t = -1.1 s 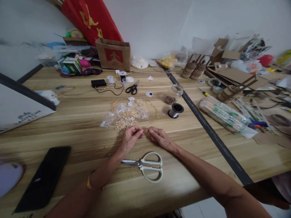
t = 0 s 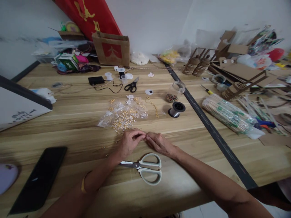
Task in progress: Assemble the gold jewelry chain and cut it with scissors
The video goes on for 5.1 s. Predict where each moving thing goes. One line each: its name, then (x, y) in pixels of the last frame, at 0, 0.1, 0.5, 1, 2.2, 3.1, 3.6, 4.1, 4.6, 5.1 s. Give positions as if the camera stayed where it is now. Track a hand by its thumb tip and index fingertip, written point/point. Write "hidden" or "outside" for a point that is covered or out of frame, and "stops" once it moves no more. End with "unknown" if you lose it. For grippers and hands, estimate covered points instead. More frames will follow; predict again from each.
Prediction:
right hand: (146, 138)/(149, 145) (146, 138)/(148, 145) (146, 138)/(146, 139) (148, 137)/(147, 139) (150, 138)/(150, 139) (149, 139)/(149, 141) (149, 140)/(149, 141) (149, 140)/(149, 140) (148, 138)/(148, 139) (148, 139)/(147, 137)

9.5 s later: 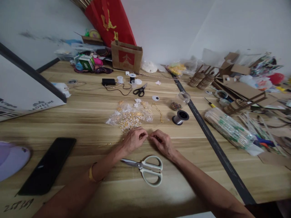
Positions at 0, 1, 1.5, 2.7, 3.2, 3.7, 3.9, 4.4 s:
left hand: (146, 135)/(147, 138) (144, 133)/(146, 132) (146, 133)/(145, 134) (145, 132)/(145, 134) (145, 131)/(145, 134) (145, 131)/(143, 136) (144, 131)/(145, 135) (143, 131)/(145, 132)
right hand: (151, 138)/(150, 138) (154, 141)/(155, 143) (154, 135)/(155, 136) (153, 133)/(154, 137) (153, 133)/(155, 136) (154, 134)/(155, 136) (155, 132)/(155, 136) (152, 131)/(153, 134)

